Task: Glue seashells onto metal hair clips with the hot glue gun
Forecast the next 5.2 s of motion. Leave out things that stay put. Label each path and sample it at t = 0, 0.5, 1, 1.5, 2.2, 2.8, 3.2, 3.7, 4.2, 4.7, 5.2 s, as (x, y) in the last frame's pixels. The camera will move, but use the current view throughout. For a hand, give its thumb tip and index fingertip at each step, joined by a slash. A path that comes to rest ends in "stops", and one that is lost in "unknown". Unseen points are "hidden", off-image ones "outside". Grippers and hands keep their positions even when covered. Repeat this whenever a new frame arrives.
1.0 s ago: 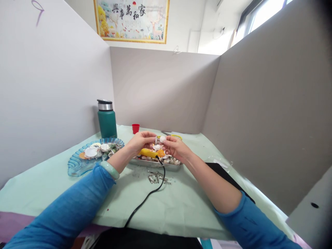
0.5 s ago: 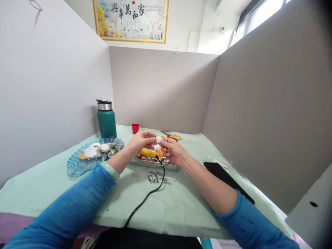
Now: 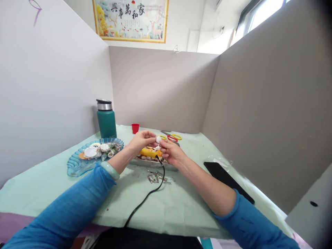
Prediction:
left hand: (158, 139)/(155, 137) (158, 139)/(155, 137) (159, 139)/(155, 137) (159, 139)/(156, 137) (160, 139)/(157, 138) (160, 138)/(157, 139) (162, 143)/(157, 141) (158, 145)/(156, 144) stops

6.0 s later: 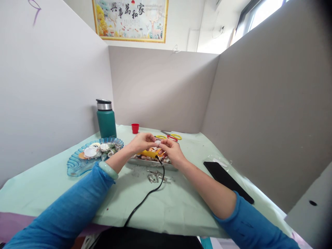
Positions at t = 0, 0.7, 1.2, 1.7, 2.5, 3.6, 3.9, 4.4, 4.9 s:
left hand: (159, 145)/(155, 143) (160, 145)/(155, 144) (156, 139)/(156, 142) (157, 145)/(157, 145) (157, 144)/(156, 144) (159, 142)/(157, 142) stops

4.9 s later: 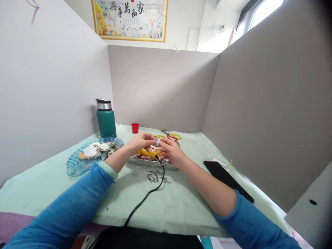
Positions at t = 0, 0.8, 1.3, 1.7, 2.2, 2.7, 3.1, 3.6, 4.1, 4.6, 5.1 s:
small white seashell: (158, 142) (158, 141) (158, 141) (158, 141) (158, 141) (157, 141) (157, 143) (158, 143) (158, 142) (155, 139) (145, 129)
metal hair clip: (157, 142) (156, 140) (156, 140) (156, 140) (156, 140) (156, 141) (156, 142) (155, 142) (155, 141) (153, 139) (143, 127)
left hand: (158, 142)/(156, 142) (157, 141)/(155, 141) (155, 142)/(154, 142) (155, 142)/(154, 142) (155, 143)/(155, 143) (156, 142)/(154, 143) (157, 144)/(155, 144) (156, 143)/(154, 142) (157, 142)/(155, 142) (154, 138)/(152, 137) (145, 126)/(143, 127)
right hand: (159, 142)/(158, 142) (160, 141)/(159, 141) (160, 141)/(159, 142) (160, 141)/(159, 142) (160, 141)/(159, 141) (159, 143)/(159, 140) (158, 144)/(159, 141) (158, 144)/(160, 145) (159, 143)/(160, 143) (154, 148)/(155, 146) (145, 155)/(146, 148)

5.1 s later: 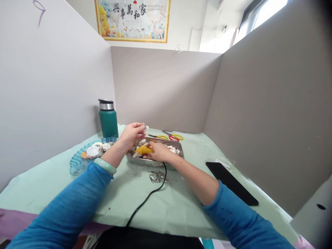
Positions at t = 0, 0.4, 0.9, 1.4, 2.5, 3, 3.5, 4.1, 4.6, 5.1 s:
yellow hot glue gun: (146, 150) (171, 133) (169, 140) stops
small white seashell: (147, 129) (149, 135) stops
metal hair clip: (145, 127) (147, 134) stops
left hand: (146, 126)/(145, 127) (149, 132)/(147, 132) (152, 136)/(149, 136) (152, 134)/(149, 134) (152, 135)/(150, 135) (153, 136)/(150, 135) (151, 134)/(149, 133) stops
right hand: (147, 155)/(147, 148) (165, 138)/(166, 138) (163, 144)/(163, 154) (162, 145)/(163, 156) (162, 144)/(163, 156) (163, 144)/(164, 155) (163, 144)/(164, 155) (163, 145)/(164, 155) (163, 145)/(164, 155) (163, 145)/(162, 153)

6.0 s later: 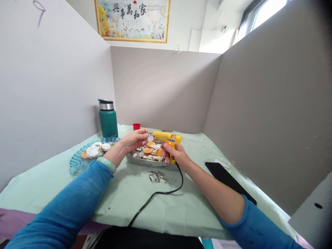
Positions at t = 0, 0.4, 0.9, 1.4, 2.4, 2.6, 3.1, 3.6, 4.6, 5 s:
yellow hot glue gun: (170, 140) (170, 140) (170, 140) (170, 140) (170, 140) (174, 136) stops
small white seashell: (150, 138) (150, 138) (150, 138) (151, 139) (149, 136) (151, 136) (161, 141) stops
metal hair clip: (149, 134) (149, 133) (149, 134) (150, 134) (149, 132) (150, 133) (159, 139) (159, 141) stops
left hand: (150, 136)/(149, 134) (150, 135)/(149, 133) (150, 136)/(150, 134) (150, 136)/(150, 134) (150, 133)/(148, 132) (151, 134)/(149, 133) (160, 139)/(158, 140) (161, 143)/(160, 144) stops
right hand: (164, 145)/(162, 151) (164, 145)/(161, 151) (165, 144)/(162, 151) (165, 145)/(162, 148) (166, 145)/(162, 148) (167, 143)/(166, 143) stops

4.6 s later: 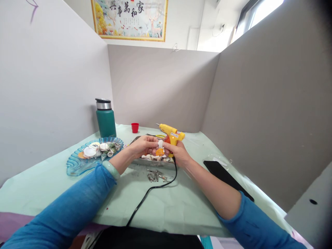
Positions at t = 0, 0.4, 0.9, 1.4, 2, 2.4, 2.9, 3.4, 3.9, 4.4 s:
small white seashell: (161, 143) (160, 143) (157, 138) (155, 139) (155, 141) (155, 142) (155, 143) (155, 144) (155, 142) (130, 132)
metal hair clip: (158, 142) (158, 142) (155, 138) (154, 139) (154, 140) (154, 141) (154, 142) (154, 143) (154, 141) (129, 130)
left hand: (160, 144)/(159, 146) (160, 144)/(159, 145) (158, 140)/(155, 141) (157, 140)/(154, 142) (153, 142)/(153, 143) (152, 143)/(153, 143) (152, 144)/(152, 146) (154, 144)/(153, 146) (154, 144)/(153, 144) (129, 134)/(128, 135)

